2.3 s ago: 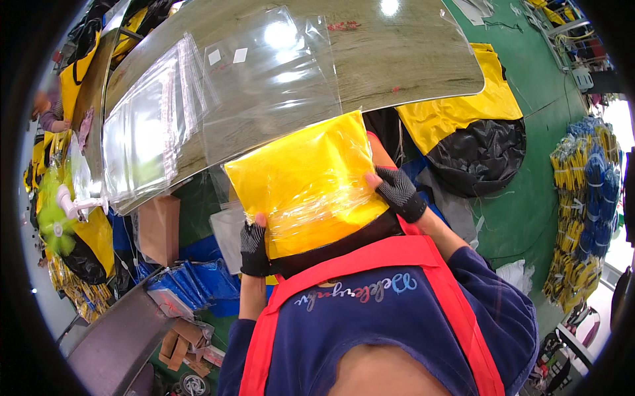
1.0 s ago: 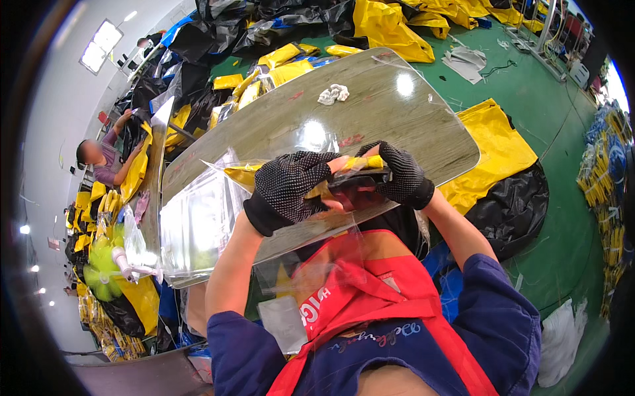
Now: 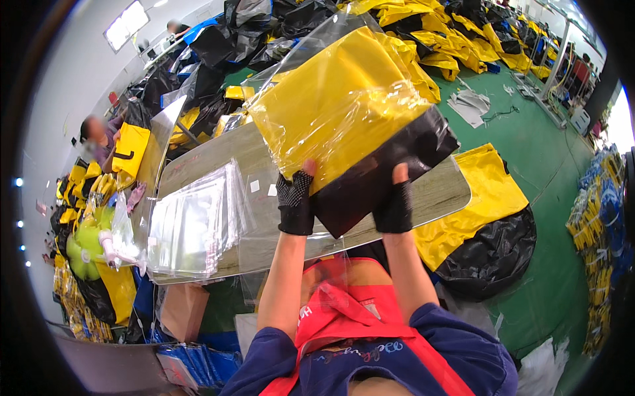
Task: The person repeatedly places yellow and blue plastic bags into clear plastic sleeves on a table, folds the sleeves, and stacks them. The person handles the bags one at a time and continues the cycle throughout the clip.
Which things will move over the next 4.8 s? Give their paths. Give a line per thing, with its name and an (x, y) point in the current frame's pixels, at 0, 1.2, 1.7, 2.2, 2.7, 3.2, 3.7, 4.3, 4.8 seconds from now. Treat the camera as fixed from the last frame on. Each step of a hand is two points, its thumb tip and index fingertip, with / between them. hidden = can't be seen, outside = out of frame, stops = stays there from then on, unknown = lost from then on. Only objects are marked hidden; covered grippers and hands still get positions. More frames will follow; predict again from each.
yellow and black bag: (352, 129) (351, 202) (364, 142) (340, 164) (320, 163) (294, 165) (324, 255) (328, 257) (332, 253)
clear plastic sleeve: (332, 99) (341, 207) (345, 130) (339, 167) (319, 170) (289, 137) (318, 234) (328, 236) (329, 232)
left hand: (309, 165)/(297, 152) (364, 222)/(367, 181) (333, 195)/(326, 182) (308, 170)/(290, 140) (226, 152)/(250, 146) (161, 93)/(187, 98) (243, 180)/(255, 184) (270, 182)/(280, 181) (259, 180)/(273, 181)
right hand: (395, 164)/(386, 150) (374, 219)/(372, 184) (424, 168)/(430, 144) (398, 155)/(409, 116) (390, 109)/(382, 114) (391, 29)/(376, 45) (347, 149)/(356, 168) (279, 180)/(280, 179) (310, 108)/(312, 104)

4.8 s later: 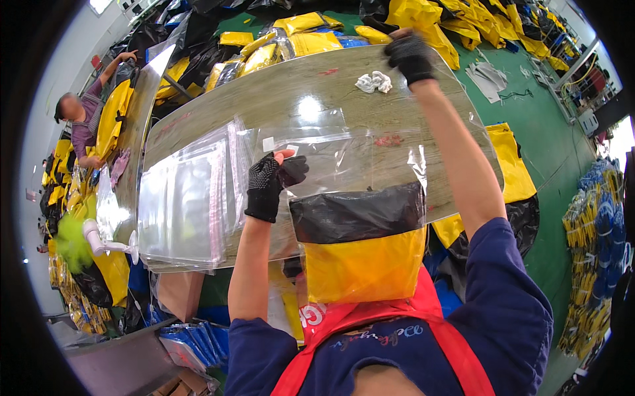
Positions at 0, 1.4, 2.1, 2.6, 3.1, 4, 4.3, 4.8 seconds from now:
yellow and black bag: (361, 243) (354, 247) (353, 252) (346, 255) (308, 2) hidden hidden hidden
clear plastic sleeve: (357, 218) (351, 227) (352, 246) (344, 250) (308, 2) hidden hidden hidden
yellow and black bag: (514, 188) (514, 188) (514, 188) (514, 188) (514, 188) (393, 186) (388, 191) (368, 171)
left hand: (269, 160)/(284, 158) (259, 169)/(271, 163) (261, 238)/(275, 222) (278, 242)/(273, 224) (291, 204)/(287, 204) (239, 160)/(243, 162) (232, 168)/(231, 170) (220, 185)/(201, 175)
right hand: (331, 68)/(332, 64) (399, 55)/(401, 53) (427, 213)/(414, 205) (437, 231)/(447, 221) (416, 221)/(423, 217) (359, 335)/(333, 321) (505, 143)/(511, 141) (467, 100)/(482, 72)

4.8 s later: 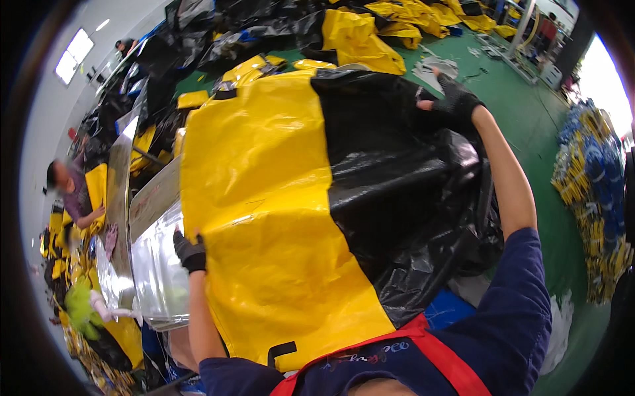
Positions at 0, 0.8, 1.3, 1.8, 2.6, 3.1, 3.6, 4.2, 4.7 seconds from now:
yellow and black bag: (322, 203) (323, 243) (335, 233) (342, 229) (310, 227) (320, 227) (329, 217) (335, 216) (294, 244)
left hand: (199, 233)/(181, 226) (193, 258)/(189, 249) (274, 280)/(264, 250) (361, 244)/(360, 209) (219, 323)/(213, 301) (206, 273)/(201, 274) (332, 230)/(317, 196) (394, 206)/(383, 172) (256, 235)/(249, 212)
right hand: (418, 106)/(430, 71) (434, 203)/(419, 197) (398, 171)/(401, 133) (419, 248)/(412, 223) (375, 177)/(381, 175) (379, 173)/(388, 167) (404, 170)/(408, 151) (459, 184)/(459, 175) (320, 262)/(308, 215)

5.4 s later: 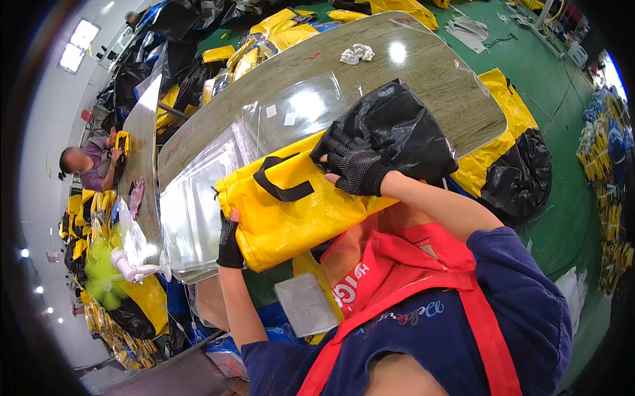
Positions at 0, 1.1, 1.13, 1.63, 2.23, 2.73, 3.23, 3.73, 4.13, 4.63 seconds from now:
yellow and black bag: (332, 178) (392, 153) (392, 153) (445, 105) (448, 138) (450, 154) (462, 199) (451, 197) (397, 229) (402, 229)
clear plastic sleeve: (303, 114) (303, 114) (303, 114) (303, 114) (328, 142) (327, 157) (353, 148) (351, 148) (342, 149) (364, 145)
left hand: (235, 211)/(239, 195) (412, 127)/(419, 108) (412, 125)/(418, 106) (396, 130)/(391, 125) (349, 83)/(342, 72) (363, 156)/(352, 131) (370, 171)/(366, 145) (368, 167)/(367, 151) (370, 214)/(372, 187) (358, 224)/(344, 197)
right hand: (332, 180)/(322, 156) (406, 197)/(408, 166) (411, 193)/(411, 166) (477, 143)/(473, 138) (483, 165)/(475, 156) (494, 180)/(481, 169) (502, 217)/(493, 203) (493, 212)/(484, 198) (435, 209)/(429, 193) (436, 170)/(428, 171)

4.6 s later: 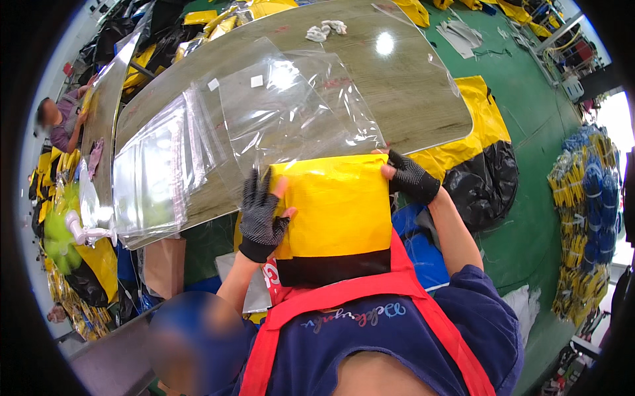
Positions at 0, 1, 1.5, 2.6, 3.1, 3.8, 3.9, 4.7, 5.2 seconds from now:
yellow and black bag: (332, 218) (317, 228) (314, 233) (339, 133) (328, 118) (355, 329) (334, 278) (310, 204) (311, 199)
clear plastic sleeve: (308, 124) (299, 144) (295, 184) (336, 147) (327, 128) (320, 243) (305, 217) (292, 179) (299, 182)
thin adhesive backing strip: hidden hidden hidden hidden hidden hidden hidden (239, 133) (379, 45)
left hand: (286, 205)/(273, 176) (269, 219)/(271, 209) (280, 264)/(278, 247) (327, 264)/(308, 214) (224, 160)/(215, 114) (54, 268)/(84, 221) (72, 233)/(103, 198) (234, 133)/(247, 130) (224, 135)/(237, 133)
right hand: (380, 160)/(373, 160) (365, 193)/(366, 181) (361, 266)/(358, 225) (408, 184)/(408, 107) (446, 89)/(415, 80) (609, 109)/(570, 81) (535, 49)/(493, 55) (240, 134)/(242, 127) (335, 23)/(339, 23)

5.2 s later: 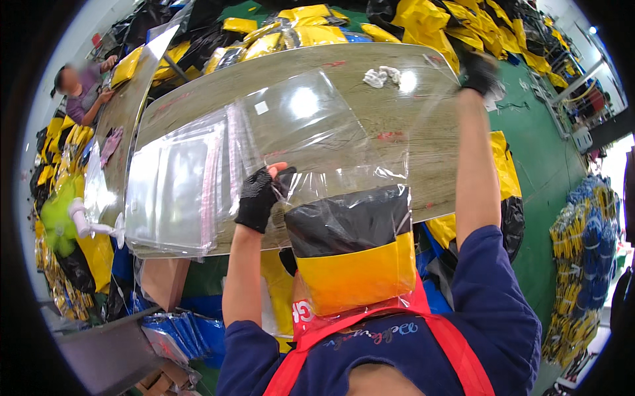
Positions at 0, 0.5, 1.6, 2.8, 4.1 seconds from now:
yellow and black bag: (352, 247) (357, 239) (328, 11) hidden hidden
clear plastic sleeve: (349, 233) (355, 237) (328, 11) hidden hidden
yellow and black bag: (506, 193) (506, 193) (506, 193) (357, 204) (342, 224)
thin adhesive backing strip: (432, 104) (422, 133) (422, 133) hidden hidden
left hand: (273, 168)/(284, 167) (260, 194)/(274, 191) (290, 61)/(286, 60) (180, 187)/(186, 188) (290, 153)/(289, 121)
right hand: (398, 75)/(400, 75) (405, 176)/(398, 166) (423, 210)/(428, 208) (458, 184)/(459, 176) (459, 221)/(460, 208)

